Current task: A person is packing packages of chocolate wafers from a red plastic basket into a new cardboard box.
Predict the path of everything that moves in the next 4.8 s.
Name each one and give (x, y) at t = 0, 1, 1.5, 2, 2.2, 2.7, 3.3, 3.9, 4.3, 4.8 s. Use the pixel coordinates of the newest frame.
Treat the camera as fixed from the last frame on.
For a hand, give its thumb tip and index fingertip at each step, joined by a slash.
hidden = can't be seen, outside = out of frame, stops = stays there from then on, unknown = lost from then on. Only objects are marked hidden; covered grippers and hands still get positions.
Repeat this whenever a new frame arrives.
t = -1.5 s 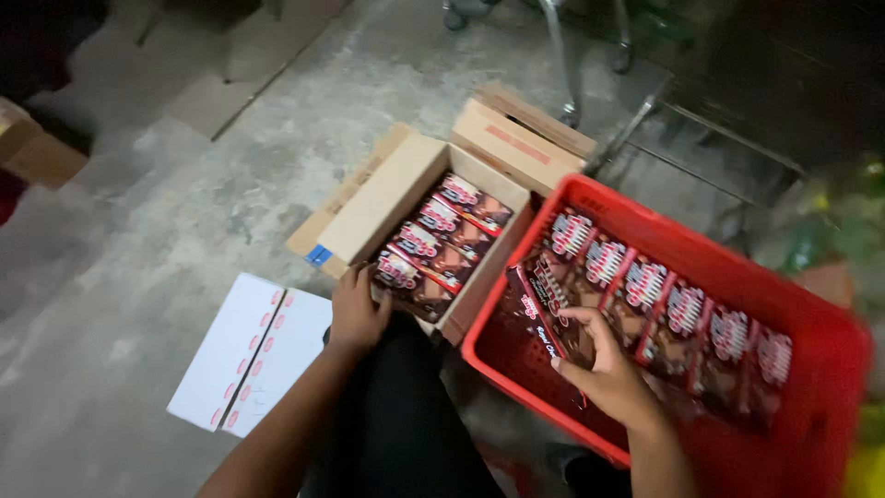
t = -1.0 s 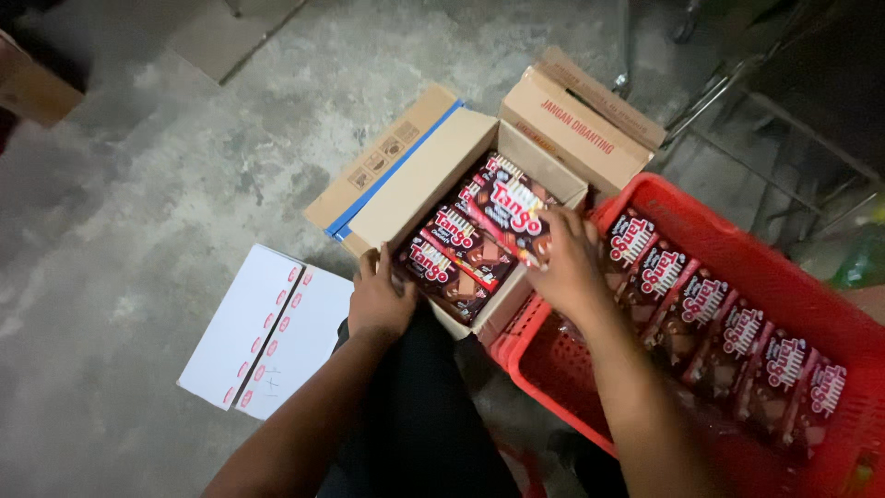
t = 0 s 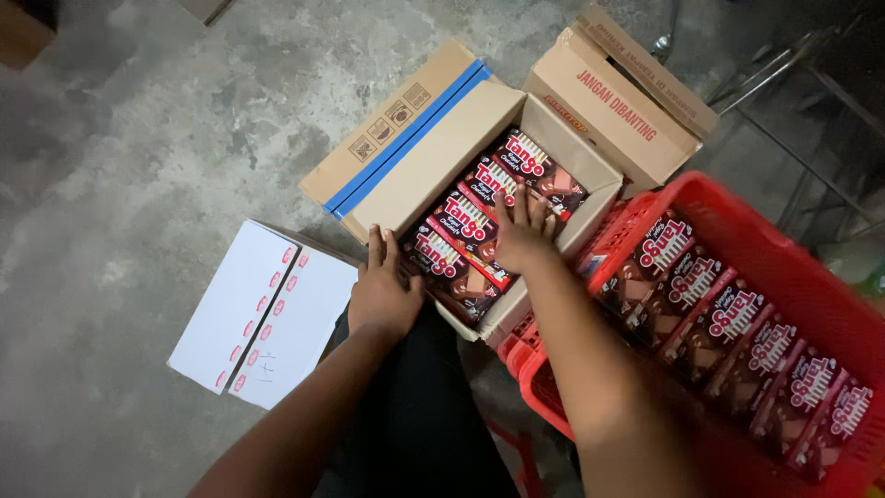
Tango chocolate wafer pack: (647, 263) (647, 263) (647, 263) (647, 263) (647, 263) (644, 269) (638, 273) (680, 316) (663, 345) (657, 455)
left hand: (415, 280)/(390, 232) (419, 281)/(390, 235) (424, 284)/(415, 254) (552, 357)/(546, 340) (567, 340)/(549, 322) (567, 346)/(552, 330) (571, 348)/(556, 332) (570, 347)/(559, 327) (571, 347)/(555, 329) (530, 351)/(534, 326)
right hand: (503, 243)/(500, 195) (482, 251)/(480, 212) (598, 384)/(581, 377) outside/(700, 491) (712, 487)/(702, 472) (625, 343)/(640, 310) (625, 344)/(635, 317) (646, 357)/(681, 330) (644, 387)/(671, 362) outside/(669, 466)

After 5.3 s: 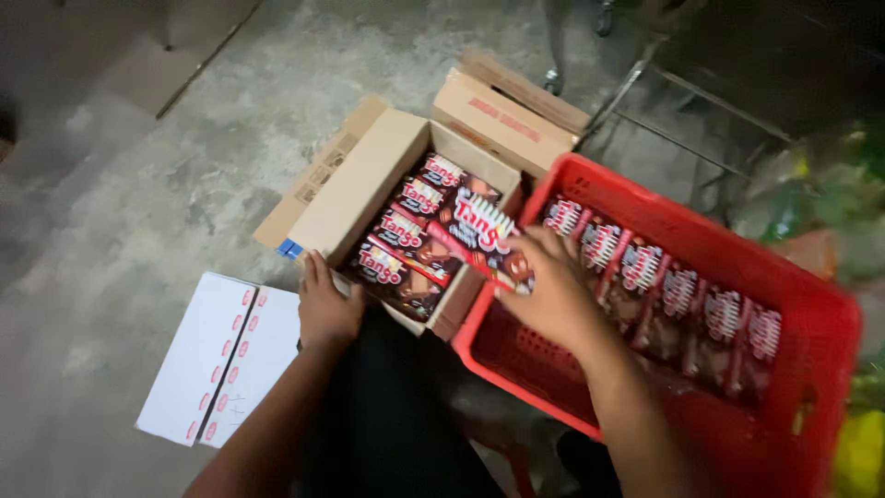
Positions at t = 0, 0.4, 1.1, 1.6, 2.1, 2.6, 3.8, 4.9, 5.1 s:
Tango chocolate wafer pack: (487, 238) (460, 174) (459, 178) stops
left hand: (357, 285)/(315, 253) (356, 279)/(321, 248) (357, 275)/(322, 247) (357, 275)/(322, 247) (358, 276)/(323, 248) (356, 276)/(322, 249) (533, 376)/(542, 367) (568, 395)/(525, 414) (568, 398)/(546, 397)
right hand: (504, 297)/(504, 245) (465, 207)/(460, 171) (445, 217)/(448, 179) (438, 227)/(449, 191) (436, 244)/(450, 202) (434, 237)/(460, 189) (677, 436)/(664, 423) (720, 385)/(754, 374) (711, 385)/(757, 377)

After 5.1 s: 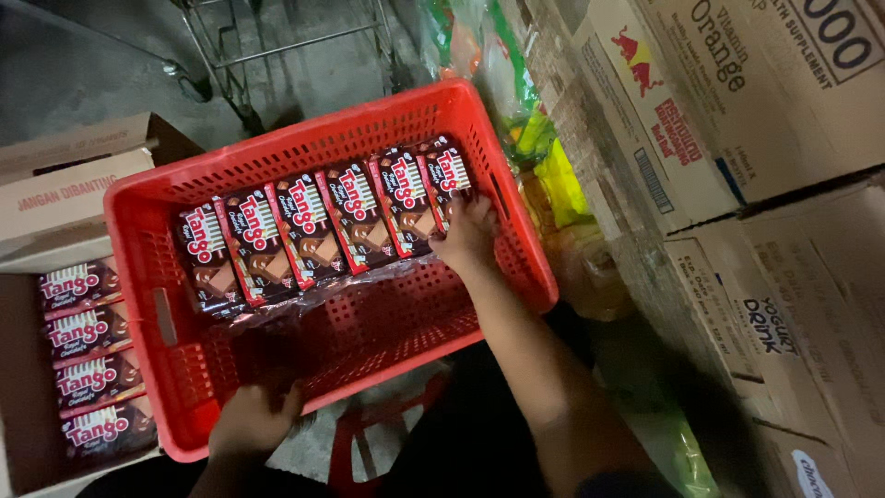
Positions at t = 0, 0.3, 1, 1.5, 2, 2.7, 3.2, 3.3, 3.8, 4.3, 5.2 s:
Tango chocolate wafer pack: (451, 185) (450, 187) (388, 249) (163, 367) (83, 423) (82, 442) (110, 430) stops
left hand: (300, 385)/(297, 395) (304, 381)/(275, 429) (216, 433)/(207, 437) outside outside outside outside outside (148, 453)/(135, 445) (280, 388)/(287, 381) (275, 396)/(278, 400)
right hand: (432, 240)/(454, 201) (438, 227)/(454, 194) (403, 305)/(399, 263) (219, 410)/(165, 375) (124, 441)/(77, 413) (134, 441)/(85, 459) (157, 430)/(106, 447) (110, 448)/(65, 466) (269, 374)/(245, 384) (411, 289)/(405, 282) (406, 257)/(425, 216)

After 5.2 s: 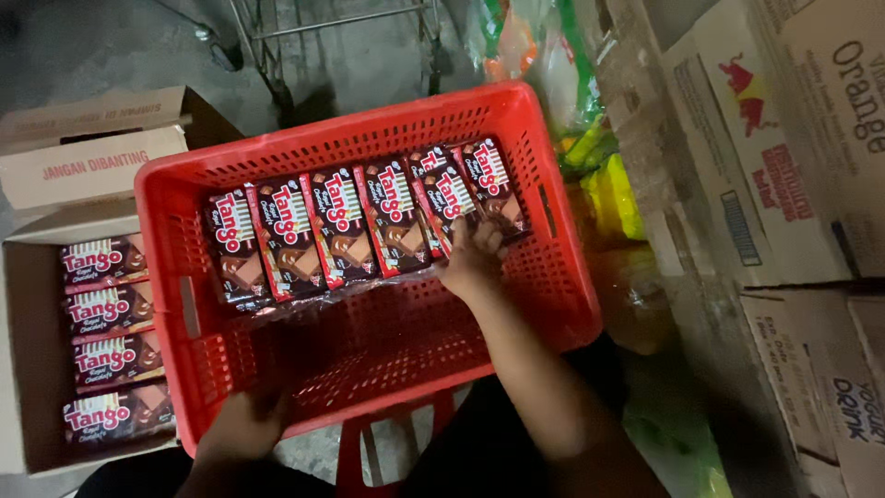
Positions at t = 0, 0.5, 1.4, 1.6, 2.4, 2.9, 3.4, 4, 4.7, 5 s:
Tango chocolate wafer pack: (455, 210) (452, 222) (220, 379) (110, 401) (116, 356) (124, 351) (106, 361) (120, 358) stops
left hand: (288, 397)/(290, 399) (285, 395)/(288, 402) (67, 478)/(4, 494) (59, 479)/(4, 486) (38, 482)/(2, 476) (46, 477)/(4, 473) (51, 473)/(10, 470) (76, 459)/(53, 452) (189, 445)/(178, 440) (313, 404)/(298, 374)
right hand: (435, 264)/(459, 223) (435, 260)/(453, 217) (242, 449)/(191, 399) (143, 455)/(69, 419) (131, 397)/(89, 366) (145, 424)/(114, 388) (120, 429)/(73, 401) (87, 464)/(74, 471) (404, 376)/(382, 375) (439, 329)/(430, 320)

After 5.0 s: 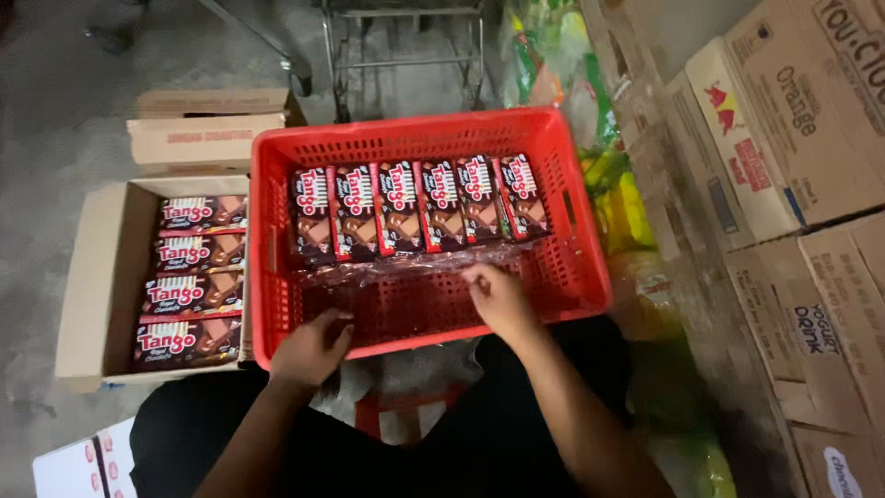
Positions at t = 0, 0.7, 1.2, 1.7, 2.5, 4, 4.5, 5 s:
Tango chocolate wafer pack: (441, 205) (442, 201) (443, 208) (464, 211) (407, 274) (199, 251) stops
left hand: (359, 335)/(345, 316) (350, 337)/(342, 349) (350, 338)/(346, 340) (351, 335)/(333, 356) (333, 340)/(330, 340) (80, 376)/(85, 378) (88, 377)/(92, 379) (98, 378)/(95, 376)
right hand: (471, 286)/(464, 278) (419, 233)/(449, 198) (419, 245)/(447, 207) (442, 245)/(466, 209) (405, 308)/(404, 265) (194, 285)/(171, 249) (172, 330)/(158, 275) (159, 348)/(136, 325)

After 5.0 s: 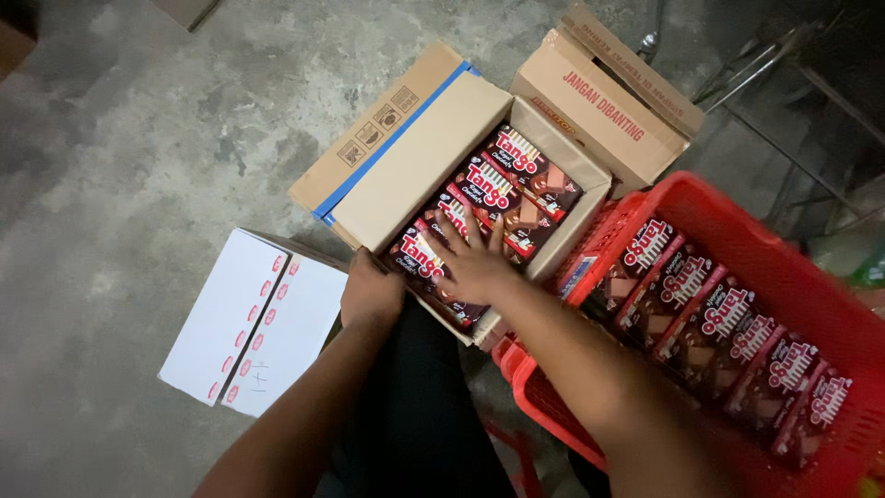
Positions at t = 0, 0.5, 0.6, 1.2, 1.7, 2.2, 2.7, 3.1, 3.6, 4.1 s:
Tango chocolate wafer pack: (709, 331) (709, 331) (709, 331) (709, 331) (709, 331) (709, 331) (704, 326) (713, 345) (691, 357) (657, 359)
left hand: (394, 276)/(384, 262) (394, 267)/(384, 267) (398, 268)/(386, 268) (384, 270)/(381, 258) (435, 317)/(436, 287) (498, 390)/(507, 353) (510, 403)/(516, 353) (514, 405)/(516, 350) (526, 420)/(506, 390) (426, 302)/(383, 255)
right hand: (432, 273)/(424, 230) (451, 251)/(473, 199) (444, 264)/(465, 210) (584, 416)/(563, 405) outside/(751, 490) (725, 391)/(739, 381) (657, 357)/(697, 333) (673, 386)/(715, 378) (663, 390)/(710, 367) (666, 426)/(680, 352)

